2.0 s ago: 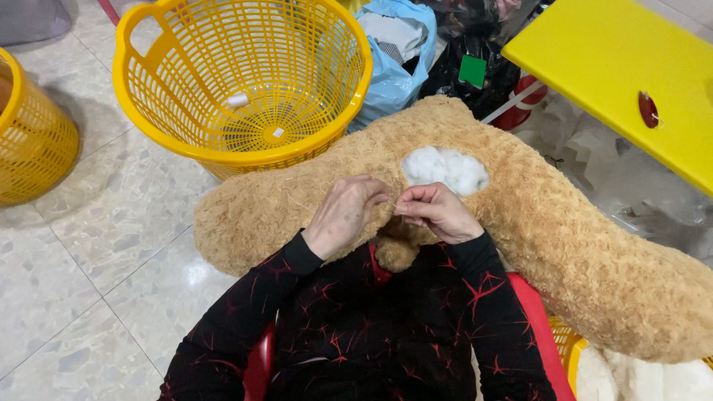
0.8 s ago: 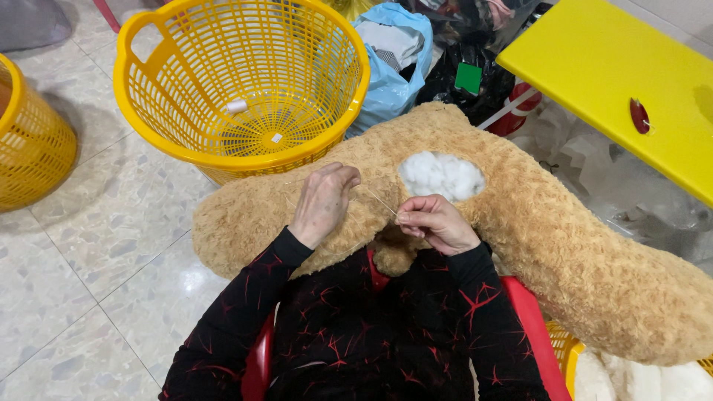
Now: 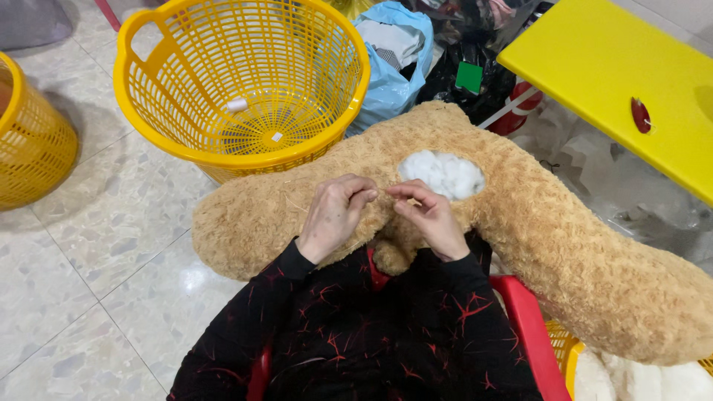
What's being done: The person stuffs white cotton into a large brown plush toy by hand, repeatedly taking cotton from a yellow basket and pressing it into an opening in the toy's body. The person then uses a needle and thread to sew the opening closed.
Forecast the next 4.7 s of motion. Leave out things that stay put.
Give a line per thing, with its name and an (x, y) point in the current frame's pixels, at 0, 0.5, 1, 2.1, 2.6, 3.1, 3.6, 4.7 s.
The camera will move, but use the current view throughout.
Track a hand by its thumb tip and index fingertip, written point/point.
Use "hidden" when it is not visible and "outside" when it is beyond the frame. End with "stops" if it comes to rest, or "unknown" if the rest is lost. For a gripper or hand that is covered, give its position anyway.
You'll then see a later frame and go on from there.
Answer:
thin pale thread with needle: (382, 193) (379, 205) (403, 216) (390, 197) (398, 198) (404, 188) (382, 196) (400, 196)
left hand: (370, 191)/(372, 188) (359, 196)/(361, 193) (398, 221)/(400, 206) (387, 200)/(386, 198) (390, 197)/(391, 195) (360, 196)/(364, 197) (375, 198)/(376, 197) (372, 201)/(370, 199)
right hand: (398, 209)/(392, 195) (398, 215)/(396, 217) (407, 215)/(414, 213) (451, 190)/(450, 171) (404, 198)/(403, 202) (451, 183)/(447, 187) (424, 196)/(443, 159) (454, 192)/(453, 197)

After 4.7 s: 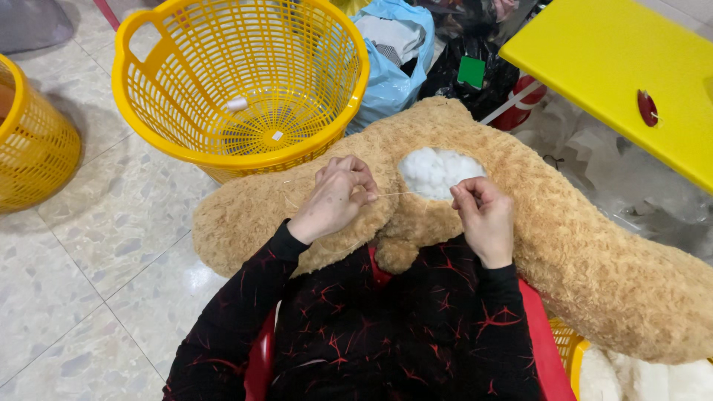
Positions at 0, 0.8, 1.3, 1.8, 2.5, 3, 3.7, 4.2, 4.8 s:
thin pale thread with needle: (401, 194) (394, 216) (401, 206) (403, 201) (370, 197) (367, 194) (371, 187) (373, 187) (333, 181)
left hand: (372, 200)/(370, 197) (391, 212)/(391, 212) (381, 210)/(378, 209) (366, 206)/(364, 207) (355, 195)/(353, 197) (357, 193)/(355, 193) (321, 192)/(320, 191) (312, 191)/(309, 191) (319, 186)/(323, 182)
right hand: (456, 189)/(455, 194) (398, 217)/(397, 214) (428, 203)/(428, 208) (455, 194)/(454, 200) (461, 180)/(474, 152) (378, 191)/(380, 194) (423, 180)/(424, 186) (440, 183)/(440, 188) (445, 192)/(453, 175)

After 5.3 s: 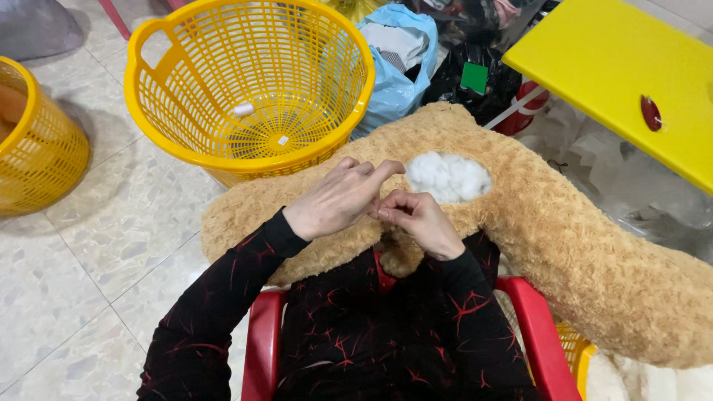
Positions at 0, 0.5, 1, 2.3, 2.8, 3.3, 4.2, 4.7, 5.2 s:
thin pale thread with needle: (373, 208) (390, 193) (401, 200) (359, 192) (364, 183) (346, 184) (328, 196) (343, 184) (343, 186)
left hand: (378, 206)/(399, 170) (386, 186)/(386, 170) (398, 202)/(401, 199) (359, 193)/(356, 188) (342, 190)/(341, 187) (298, 195)/(298, 195) (325, 193)/(328, 196) (325, 197)/(328, 204) (309, 210)/(313, 217)
right hand: (380, 214)/(379, 216) (395, 207)/(393, 207) (406, 195)/(405, 194) (369, 193)/(367, 187) (383, 179)/(382, 182) (392, 170)/(392, 174) (339, 197)/(334, 185) (361, 170)/(365, 177) (374, 159)/(379, 165)

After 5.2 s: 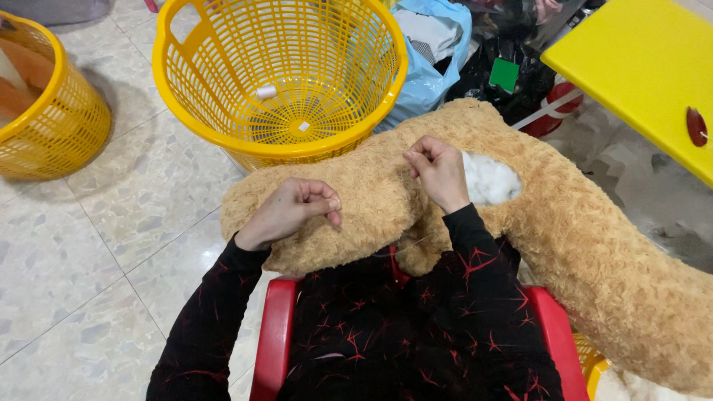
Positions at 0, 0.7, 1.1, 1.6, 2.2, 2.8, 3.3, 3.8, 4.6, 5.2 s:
thin pale thread with needle: (372, 180) (360, 199) (367, 186) (339, 206) (357, 202) (358, 189) (337, 202) (362, 191) (362, 192) (368, 214)
left hand: (337, 203)/(340, 210) (348, 203)/(354, 205) (343, 206)/(346, 211) (332, 205)/(336, 209) (349, 204)/(351, 208) (323, 207)/(328, 211) (331, 199)/(333, 203) (348, 202)/(350, 207) (343, 207)/(344, 213) (331, 257)/(333, 260)
right hand: (405, 154)/(409, 161) (369, 194)/(373, 197) (388, 170)/(390, 175) (391, 166)/(396, 143) (364, 200)/(367, 201) (389, 171)/(389, 175) (395, 164)/(407, 132) (374, 181)/(374, 179) (382, 175)/(382, 181) (403, 168)/(402, 171)

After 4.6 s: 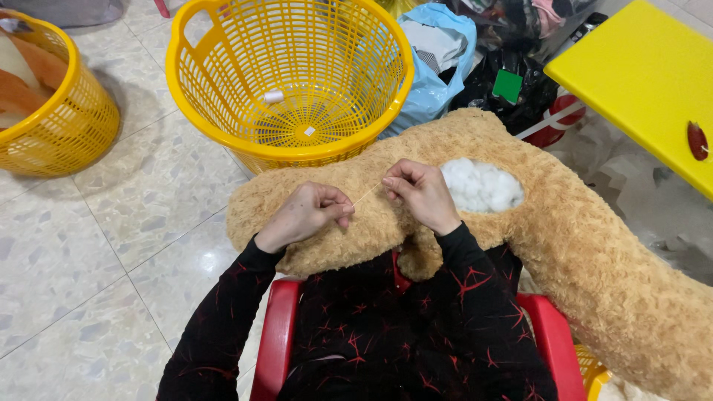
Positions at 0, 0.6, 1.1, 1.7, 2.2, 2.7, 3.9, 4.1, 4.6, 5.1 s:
thin pale thread with needle: (369, 195) (375, 217) (376, 228) (385, 216) (395, 199) (413, 208) (349, 201) (371, 225) (375, 220) (366, 202)
left hand: (350, 210)/(350, 216) (337, 258)/(338, 261) (405, 175)/(396, 173) (409, 155)/(406, 159) (411, 160)/(408, 162) (392, 234)/(393, 234) (315, 171)/(313, 164) (313, 184)/(298, 148) (362, 211)/(364, 211) (361, 201)/(359, 198)
right hand: (388, 179)/(389, 185) (410, 172)/(408, 175) (359, 278)/(362, 273) (388, 291)/(376, 257) (433, 204)/(420, 195) (433, 178)/(424, 178) (386, 223)/(383, 229) (381, 223)/(377, 228) (416, 198)/(438, 169) (371, 202)/(368, 189)

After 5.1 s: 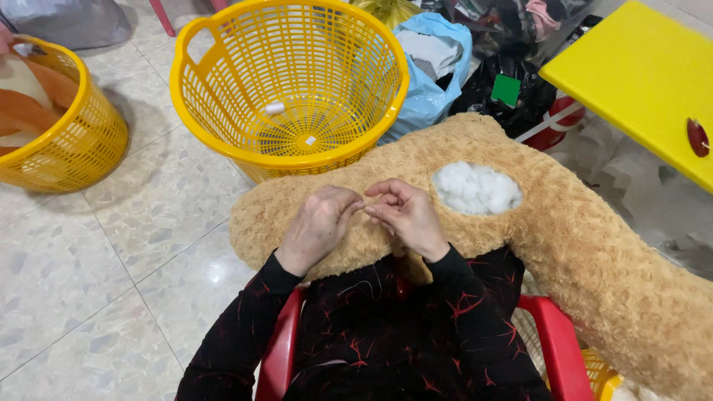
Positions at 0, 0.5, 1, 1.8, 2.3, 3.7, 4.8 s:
thin pale thread with needle: (364, 207) (365, 208) (384, 221) (365, 211) (393, 214) (398, 211) (395, 209)
left hand: (359, 206)/(357, 203) (335, 199)/(334, 201) (369, 223)/(370, 196) (323, 192)/(321, 193) (341, 196)/(342, 176) (391, 212)/(395, 194) (343, 182)/(343, 169)
right hand: (370, 207)/(367, 195) (393, 219)/(394, 217) (391, 223)/(393, 224) (407, 225)/(408, 227) (402, 218)/(403, 219) (404, 216)/(404, 215) (416, 219)/(414, 218)

